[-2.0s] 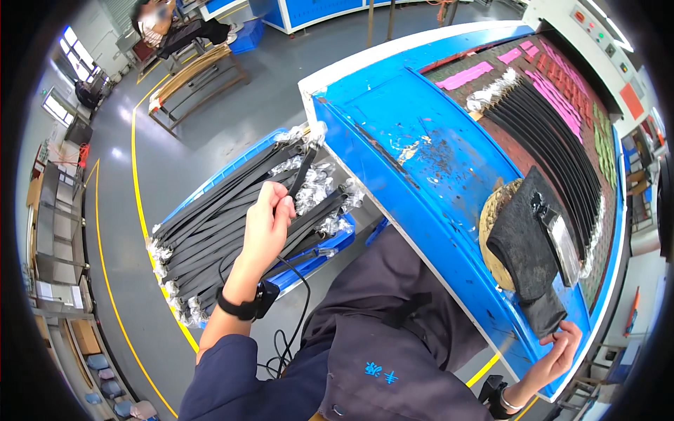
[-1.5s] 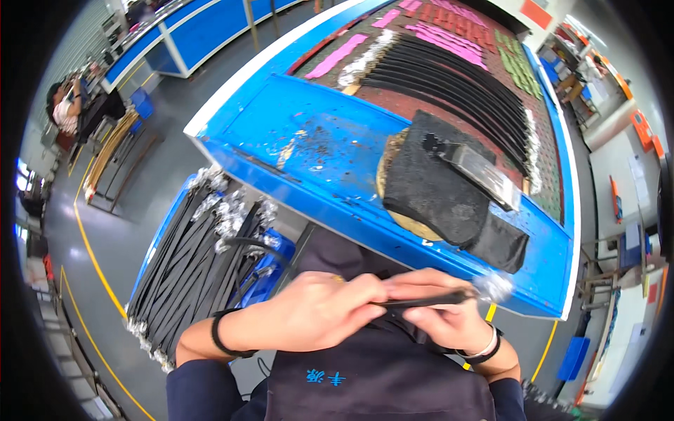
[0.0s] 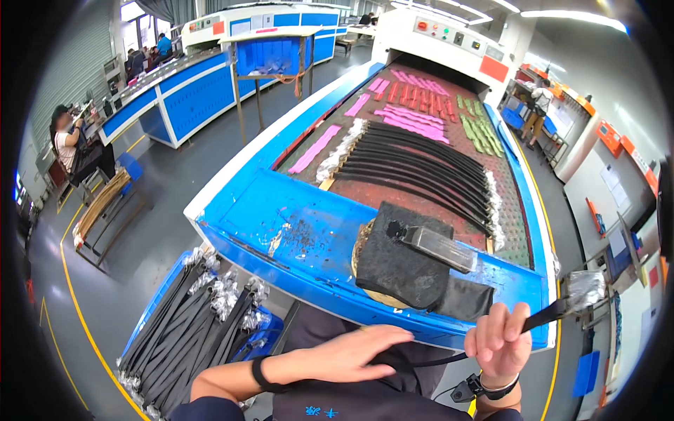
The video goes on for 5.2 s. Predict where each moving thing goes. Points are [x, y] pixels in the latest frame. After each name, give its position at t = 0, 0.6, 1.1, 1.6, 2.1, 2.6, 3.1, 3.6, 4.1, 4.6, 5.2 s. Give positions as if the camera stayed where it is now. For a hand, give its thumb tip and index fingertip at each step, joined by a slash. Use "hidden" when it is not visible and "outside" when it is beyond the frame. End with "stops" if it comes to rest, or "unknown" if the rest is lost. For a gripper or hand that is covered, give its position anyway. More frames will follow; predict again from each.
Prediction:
black leather strap with metal clasps: [437, 362] [455, 378] [407, 371] [407, 357] [483, 357] [479, 338] [476, 324] [462, 366] [463, 367] [475, 317] [472, 323]
clear plastic edge-paint applicator box: [440, 248] [440, 248] [440, 248] [440, 248] [440, 248] [444, 250] [509, 287] [473, 327] [474, 327] [493, 331] [476, 322]
left hand: [391, 370]/[409, 335] [356, 359]/[348, 352] [395, 367]/[392, 357] [386, 362]/[381, 356] [353, 346]/[361, 343] [348, 335]/[357, 332] [360, 345]/[373, 337] [378, 353]/[387, 344] [377, 354]/[388, 347] [383, 351]/[382, 345] [398, 366]/[380, 349]
right hand: [526, 335]/[509, 335] [562, 315]/[550, 311] [408, 382]/[413, 348] [422, 367]/[423, 363] [487, 286]/[500, 259] [463, 280]/[475, 251] [556, 298]/[544, 268] [514, 352]/[527, 302] [511, 358]/[530, 308] [538, 354]/[547, 308] [520, 356]/[526, 305]

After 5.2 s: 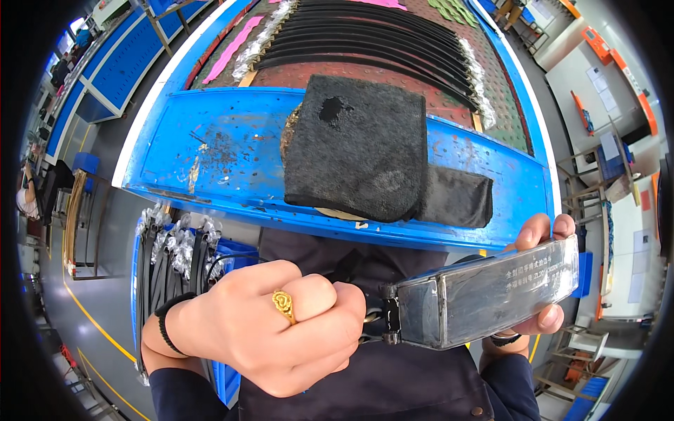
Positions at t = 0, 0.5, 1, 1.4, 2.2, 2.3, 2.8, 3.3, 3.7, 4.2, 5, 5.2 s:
black leather strap with metal clasps: [474, 259] [488, 271] [471, 283] [499, 249] [508, 238] [489, 229] [497, 241] [490, 285] [467, 280] [485, 302] [460, 290] [459, 290]
clear plastic edge-paint applicator box: [487, 295] [530, 167] [394, 131] stops
left hand: [356, 342]/[323, 317] [321, 322]/[300, 307] [290, 317]/[290, 306] [324, 298]/[331, 286] [356, 305]/[359, 291] [355, 305]/[358, 295] [359, 308]/[356, 296] [305, 313]/[315, 303] [308, 319]/[328, 310] [313, 326]/[327, 321] [349, 332]/[331, 324] [356, 335]/[331, 323]
right hand: [549, 324]/[551, 220] [578, 212]/[576, 156] [441, 160]/[455, 125] [520, 202]/[499, 185] [441, 383]/[419, 302] [450, 372]/[427, 287] [480, 334]/[445, 249] [470, 216]/[469, 207] [443, 365]/[425, 314] [496, 372]/[466, 317] [470, 372]/[421, 322] [464, 372]/[418, 321]

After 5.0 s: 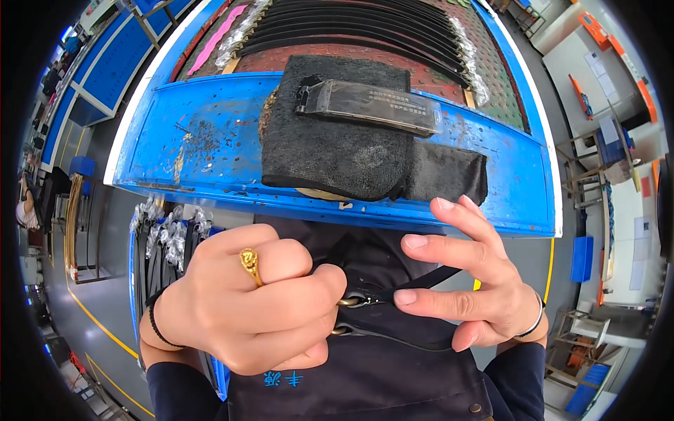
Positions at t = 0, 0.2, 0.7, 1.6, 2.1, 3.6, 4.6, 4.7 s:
black leather strap with metal clasps: [448, 273] [446, 272] [463, 322] outside outside [447, 63] [443, 2] outside
clear plastic edge-paint applicator box: [373, 106] [373, 106] [373, 106] [373, 106] [363, 104] [473, 222] [617, 149] [623, 121]
left hand: [324, 319]/[305, 310] [331, 322]/[305, 308] [331, 323]/[299, 307] [145, 207]/[184, 178] [141, 207]/[143, 192] [304, 250]/[318, 218] [284, 243]/[285, 208] [245, 212]/[236, 186]
right hand: [459, 367]/[406, 308] [452, 366]/[403, 307] [476, 304]/[422, 250] [466, 209]/[469, 188] [424, 142]/[437, 92] [569, 264]/[567, 150] [630, 238]/[619, 148] [632, 204]/[621, 135]

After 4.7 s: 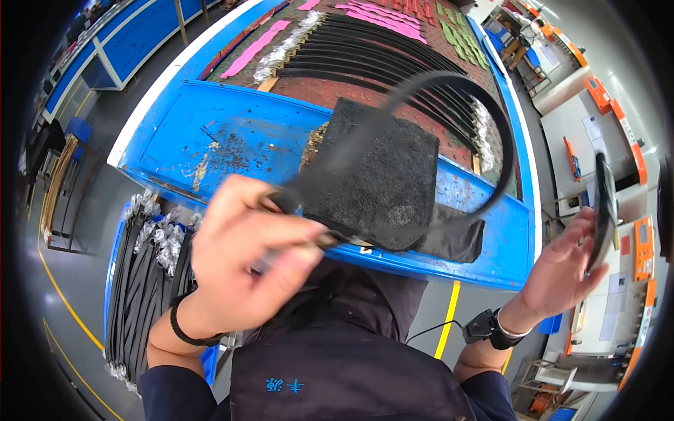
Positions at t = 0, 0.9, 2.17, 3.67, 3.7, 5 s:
black leather strap with metal clasps: [479, 93] [456, 12] [507, 50] [542, 152] [544, 156] [552, 158]
clear plastic edge-paint applicator box: [603, 214] [412, 150] stops
left hand: [309, 251]/[307, 226] [328, 266]/[320, 257] [341, 277]/[348, 270] [366, 305]/[382, 299] [367, 306]/[385, 301] [365, 307]/[372, 300]
right hand: [602, 268]/[601, 216] [449, 263]/[446, 254] [461, 304]/[462, 271] [486, 308]/[477, 288] [499, 325]/[484, 299] [446, 270]/[450, 251]

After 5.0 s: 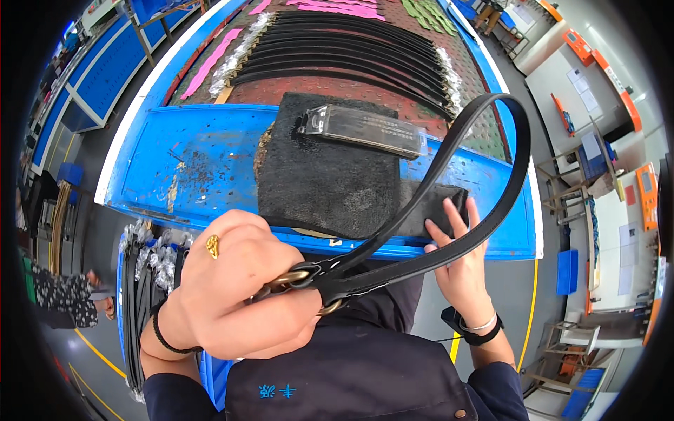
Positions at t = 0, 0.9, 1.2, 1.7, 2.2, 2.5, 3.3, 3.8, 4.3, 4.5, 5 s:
black leather strap with metal clasps: [514, 103] [560, 184] [548, 213] [527, 217] [457, 257] [440, 274] [445, 340] [451, 345] [432, 347] [340, 300] [424, 349]
clear plastic edge-paint applicator box: [365, 129] [365, 129] [365, 129] [365, 129] [365, 129] [389, 136] [448, 287] [458, 292] [485, 289] [471, 301] [485, 288]
left hand: [314, 307]/[309, 300] [348, 226]/[350, 255] [343, 241]/[364, 265] [319, 285]/[316, 269] [185, 289]/[185, 285] [196, 294]/[189, 295] [287, 322]/[286, 320] [283, 326]/[288, 322] [293, 329]/[278, 330] [293, 328]/[277, 334] [286, 333]/[275, 330]
right hand: [433, 251]/[433, 230] [463, 259]/[475, 245] [442, 261]/[446, 243] [417, 270]/[417, 247] [406, 164]/[416, 120] [429, 168]/[439, 130] [528, 316]/[537, 209] [525, 312]/[541, 213] [558, 299]/[551, 205] [547, 319]/[542, 208] [558, 293]/[547, 203]

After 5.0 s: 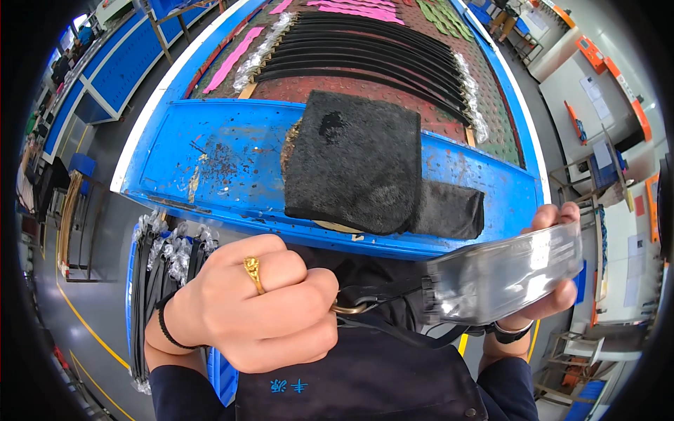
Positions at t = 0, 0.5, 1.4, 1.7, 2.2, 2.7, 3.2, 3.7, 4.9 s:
black leather strap with metal clasps: [448, 336] [473, 277] [494, 230] [490, 230] [457, 246] [470, 291] [478, 349] [475, 296] [485, 287]
clear plastic edge-paint applicator box: [505, 277] [412, 126] [410, 134] stops
left hand: [314, 320]/[305, 315] [241, 305]/[230, 300] [333, 292]/[332, 288] [329, 294]/[335, 293] [334, 297]/[333, 301] [286, 295]/[297, 289] [304, 312]/[319, 299] [295, 309]/[305, 303] [311, 319]/[311, 323]
right hand: [569, 287]/[559, 205] [435, 139]/[441, 116] [398, 353]/[396, 296] [397, 361]/[391, 305] [426, 346]/[410, 275] [467, 228]/[465, 216] [419, 338]/[401, 291] [469, 230]/[465, 216] [449, 235]/[453, 209]

